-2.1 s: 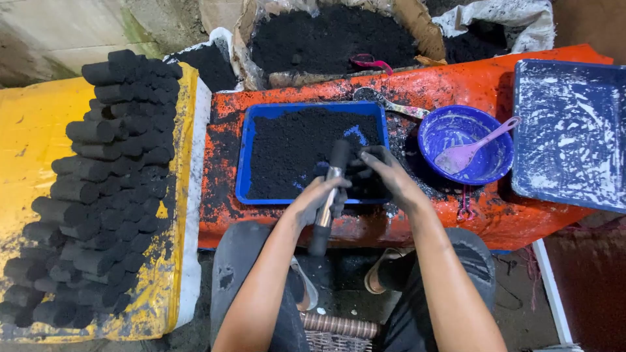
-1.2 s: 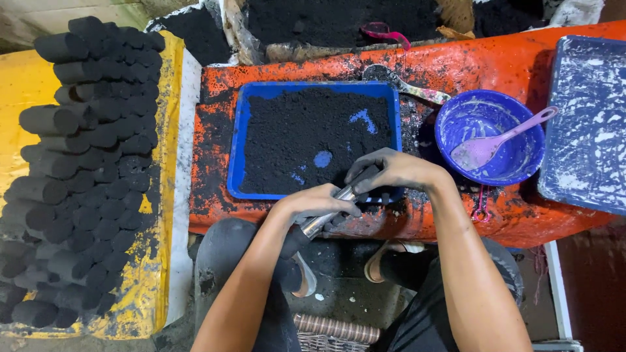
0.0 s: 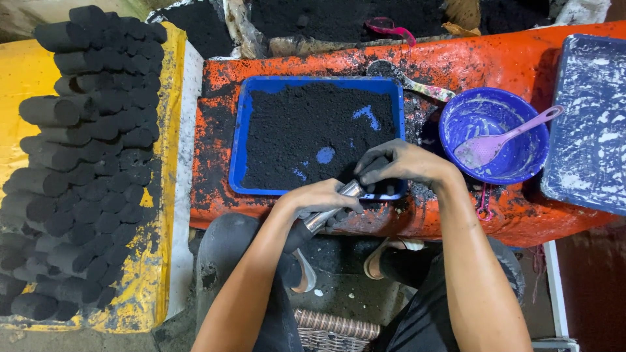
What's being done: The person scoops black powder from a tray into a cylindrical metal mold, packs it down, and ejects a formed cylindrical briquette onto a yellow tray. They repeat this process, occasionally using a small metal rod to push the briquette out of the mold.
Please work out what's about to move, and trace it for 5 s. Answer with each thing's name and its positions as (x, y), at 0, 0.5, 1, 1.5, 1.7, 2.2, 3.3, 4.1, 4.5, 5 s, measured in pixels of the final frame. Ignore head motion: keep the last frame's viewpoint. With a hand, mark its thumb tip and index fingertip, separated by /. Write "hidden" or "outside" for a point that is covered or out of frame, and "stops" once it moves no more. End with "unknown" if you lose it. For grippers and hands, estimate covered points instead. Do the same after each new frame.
metal tube mold: (333, 206) (333, 194) (314, 142) (351, 111) stops
black plunger rod: (297, 236) (305, 233) (332, 178) hidden hidden hidden hidden hidden hidden hidden
black cylindrical briquette: (373, 172) (382, 153) (387, 137) (360, 137) (360, 137) (358, 137) (355, 138) (336, 150) (208, 124) outside
left hand: (365, 211)/(350, 202) (361, 184)/(354, 171) (323, 125)/(300, 113) (349, 137)/(343, 116) (359, 142)/(351, 121) (353, 138)/(349, 122) (361, 154)/(352, 125) (349, 160)/(340, 135) (236, 136)/(216, 110) outside
right hand: (362, 181)/(356, 170) (371, 154)/(371, 144) (378, 134)/(378, 125) (366, 136)/(361, 128) (361, 141)/(356, 133) (363, 139)/(357, 131) (361, 137)/(358, 129) (354, 147)/(353, 139) (361, 144)/(361, 145) (365, 145)/(364, 144)

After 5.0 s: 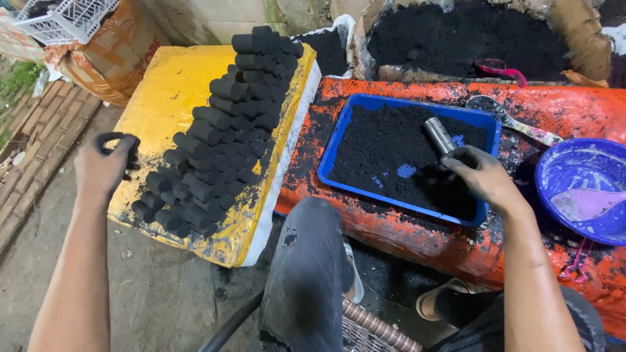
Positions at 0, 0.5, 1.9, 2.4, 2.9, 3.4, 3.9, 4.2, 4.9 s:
metal tube mold: (440, 137) (440, 137) (440, 137) (423, 137) (396, 135) (393, 135) (403, 136) (421, 138) (417, 146)
black plunger rod: hidden hidden (453, 167) (447, 163) (437, 154) (450, 147) (470, 141) (495, 143) (485, 147)
black cylindrical briquette: (127, 154) (134, 171) hidden hidden hidden hidden hidden hidden hidden
left hand: (133, 137)/(126, 135) (138, 151)/(119, 159) unknown
right hand: (445, 160)/(444, 161) (438, 163)/(437, 162) (453, 175)/(470, 150) (449, 158)/(455, 154) (445, 158)/(457, 142) (474, 145)/(485, 141) (507, 127)/(510, 130) (522, 129)/(540, 124) (524, 126)/(528, 138)

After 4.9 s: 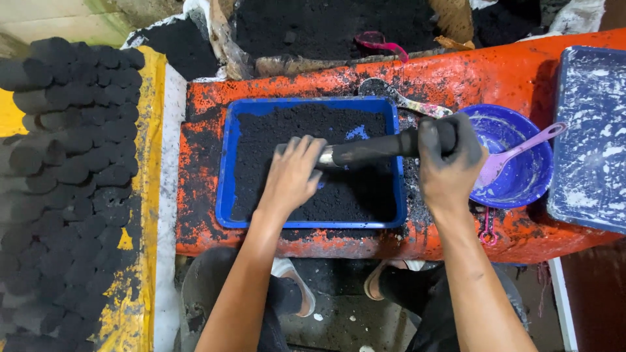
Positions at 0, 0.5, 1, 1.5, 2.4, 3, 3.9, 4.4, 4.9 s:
metal tube mold: (321, 156) (268, 134) (248, 131) (247, 130) (249, 127) (248, 127) (250, 129) (255, 128) (258, 130)
black plunger rod: (391, 146) (452, 104) (356, 139) (364, 142) stops
left hand: (321, 174)/(326, 141) (288, 140)/(278, 129) (271, 131)/(253, 120) (269, 128)/(252, 121) (272, 128)/(257, 122) (273, 126)/(257, 121) (275, 130)/(260, 123) (280, 130)/(268, 126) (282, 131)/(268, 124)
right hand: (427, 125)/(433, 136) (480, 122)/(492, 106) (359, 155)/(364, 135) (299, 162)/(302, 135) (315, 177)/(309, 172) (303, 180)/(297, 172) (263, 211)/(255, 201) (328, 175)/(324, 156) (332, 162)/(336, 167)

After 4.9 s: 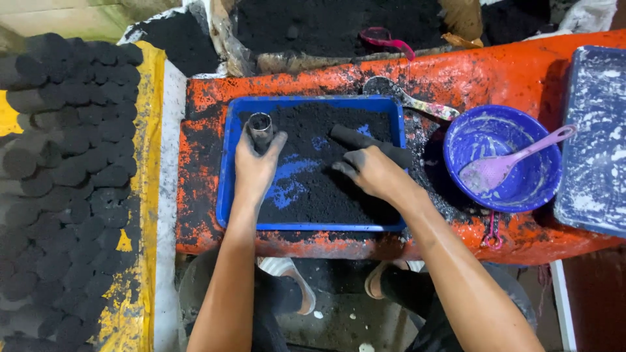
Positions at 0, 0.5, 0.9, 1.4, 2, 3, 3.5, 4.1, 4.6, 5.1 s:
right hand: (337, 165)/(340, 170) (348, 167)/(344, 156) (344, 169)/(344, 158) (342, 165)/(344, 161) (338, 179)/(328, 164) (333, 185)/(315, 167) (321, 183)/(317, 169) (335, 177)/(327, 163) (363, 212)/(353, 163) (355, 185)/(351, 174)

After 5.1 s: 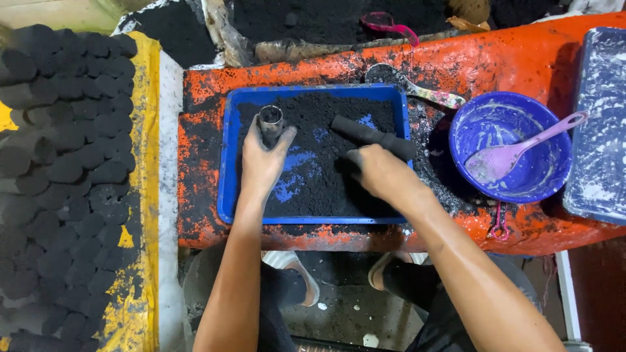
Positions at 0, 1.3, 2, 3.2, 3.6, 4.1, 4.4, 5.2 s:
left hand: (296, 128)/(281, 118) (294, 125)/(267, 113) (293, 126)/(276, 115) (290, 127)/(274, 116) (289, 126)/(274, 115) (293, 126)/(275, 116) (292, 128)/(278, 116) (301, 130)/(283, 118)
right hand: (358, 177)/(354, 166) (371, 189)/(373, 169) (383, 201)/(384, 187) (345, 192)/(362, 181) (359, 191)/(359, 167) (399, 206)/(387, 191) (364, 201)/(364, 189) (316, 205)/(307, 176)

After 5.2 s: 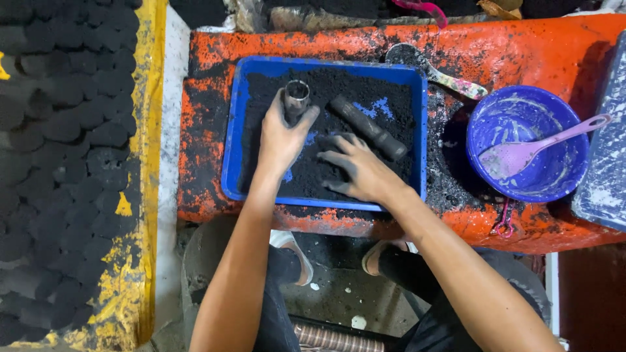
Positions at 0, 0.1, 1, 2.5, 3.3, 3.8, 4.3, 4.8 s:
metal tube mold: (296, 100) (300, 99) (294, 97) (299, 98) (314, 112) (343, 136) (337, 138) (323, 138)
left hand: (319, 108)/(300, 93) (321, 109)/(304, 96) (316, 106)/(302, 96) (323, 106)/(306, 94) (341, 122)/(311, 96) (362, 147)/(344, 121) (352, 153)/(351, 138) (344, 149)/(325, 134)
right hand: (325, 187)/(318, 156) (328, 181)/(319, 156) (345, 123)/(345, 121) (341, 136)/(344, 119) (365, 183)/(346, 160) (393, 103)/(383, 95) (354, 88)/(351, 83) (363, 182)/(377, 159)

